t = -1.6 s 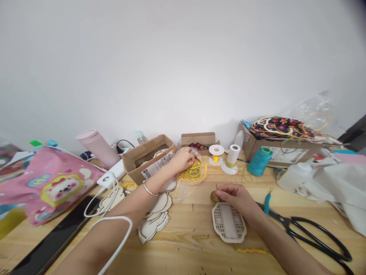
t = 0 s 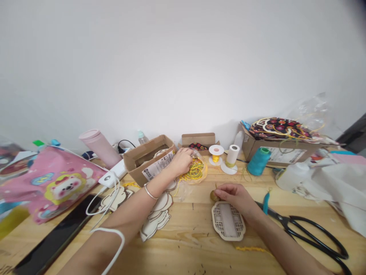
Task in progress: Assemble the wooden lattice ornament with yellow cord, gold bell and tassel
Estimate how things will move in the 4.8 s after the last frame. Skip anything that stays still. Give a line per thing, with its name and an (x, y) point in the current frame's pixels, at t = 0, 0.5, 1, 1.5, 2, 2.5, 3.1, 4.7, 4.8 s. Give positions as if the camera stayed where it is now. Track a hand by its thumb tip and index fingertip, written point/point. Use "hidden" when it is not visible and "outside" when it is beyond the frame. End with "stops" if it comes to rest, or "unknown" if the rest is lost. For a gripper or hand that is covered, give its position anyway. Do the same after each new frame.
left hand: (191, 163)/(191, 166) (193, 164)/(193, 163) (195, 161)/(194, 164) (195, 160)/(194, 163) (205, 169)/(203, 175) (215, 180)/(213, 189) (215, 178)/(212, 187) (193, 166)/(197, 166) (195, 171)/(196, 175)
right hand: (215, 191)/(214, 195) (215, 191)/(214, 195) (215, 191)/(214, 195) (215, 191)/(214, 195) (215, 188)/(218, 191) (216, 188)/(215, 188) (216, 191)/(213, 193) (215, 190)/(211, 188) (215, 190)/(211, 188)

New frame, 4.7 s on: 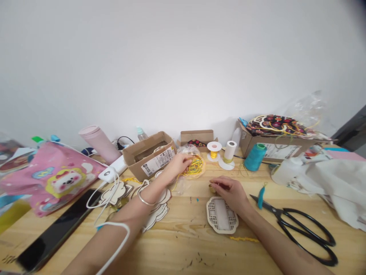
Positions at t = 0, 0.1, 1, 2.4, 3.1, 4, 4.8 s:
round gold bell: (212, 188) (212, 188) (213, 189) (214, 187) (216, 190) (223, 194) (223, 195)
small gold bead: hidden hidden hidden hidden (204, 178) (220, 188) (220, 188)
left hand: (191, 161)/(195, 162) (193, 166)/(194, 170) (188, 168)/(188, 170) (176, 160)/(175, 165) (203, 181)/(203, 175) (219, 188)/(217, 188) (219, 188)/(217, 187)
right hand: (212, 184)/(209, 182) (213, 184)/(208, 182) (214, 179)/(212, 178) (214, 180)/(211, 179) (213, 183)/(210, 186) (224, 189)/(219, 192) (223, 191)/(219, 196)

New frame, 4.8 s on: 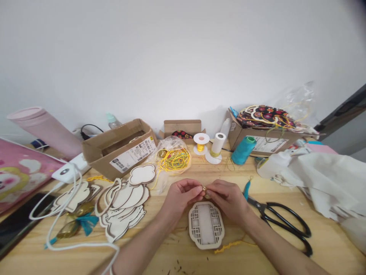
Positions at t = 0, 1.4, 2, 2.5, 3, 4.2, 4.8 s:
small gold bead: (204, 188) (204, 194) (205, 194) (205, 192) (204, 201) (203, 201) hidden
left hand: (203, 188)/(201, 187) (205, 194)/(206, 190) (208, 194)/(206, 191) (208, 193)/(209, 189) (206, 199)/(203, 200) (202, 196)/(203, 199) (202, 198)/(208, 198)
right hand: (207, 191)/(203, 195) (210, 187)/(210, 190) (207, 193)/(207, 195) (211, 185)/(213, 189) (206, 194)/(209, 196) (205, 209)/(206, 213) (208, 194)/(208, 196)

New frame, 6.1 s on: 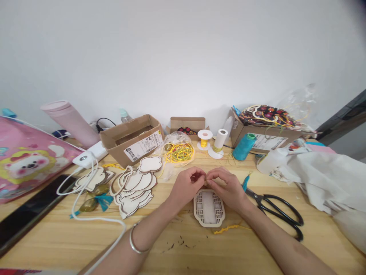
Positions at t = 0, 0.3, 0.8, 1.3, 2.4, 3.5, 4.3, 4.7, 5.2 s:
left hand: (204, 177)/(207, 177) (206, 176)/(206, 175) (205, 179)/(211, 176) (205, 179)/(212, 176) (206, 178)/(208, 179) (208, 177)/(209, 181) (208, 176)/(209, 179) (211, 180)/(211, 175) (213, 184)/(212, 184)
right hand: (209, 181)/(208, 183) (208, 181)/(206, 184) (209, 176)/(210, 176) (211, 177)/(210, 174) (211, 178)/(209, 171) (212, 177)/(209, 172) (211, 179)/(207, 178) (213, 176)/(211, 179) (214, 175)/(212, 179)

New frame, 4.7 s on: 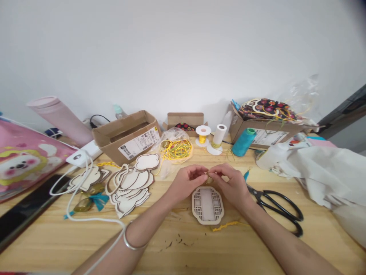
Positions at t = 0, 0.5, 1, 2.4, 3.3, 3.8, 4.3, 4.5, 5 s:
round gold bell: (209, 179) (209, 179) (208, 180) (206, 169) (204, 179) (204, 177) (205, 180) stops
wooden lattice ornament: (208, 205) (208, 205) (208, 205) (207, 192) stops
left hand: (209, 177)/(209, 172) (211, 181)/(210, 181) (209, 181)/(216, 175) (207, 187)/(209, 167) (207, 176)/(208, 173) (202, 179)/(207, 172) (200, 177)/(207, 173) (202, 175)/(206, 171) (205, 176)/(205, 168)

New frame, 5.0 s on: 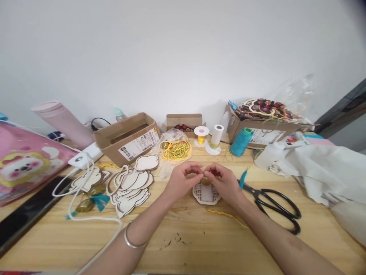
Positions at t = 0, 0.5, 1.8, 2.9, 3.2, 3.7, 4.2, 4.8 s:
left hand: (203, 175)/(203, 168) (203, 175)/(202, 166) (200, 174)/(202, 164) (201, 176)/(203, 176) (201, 176)/(202, 177) (200, 176)/(203, 177) (199, 175)/(203, 176) (198, 177)/(202, 180)

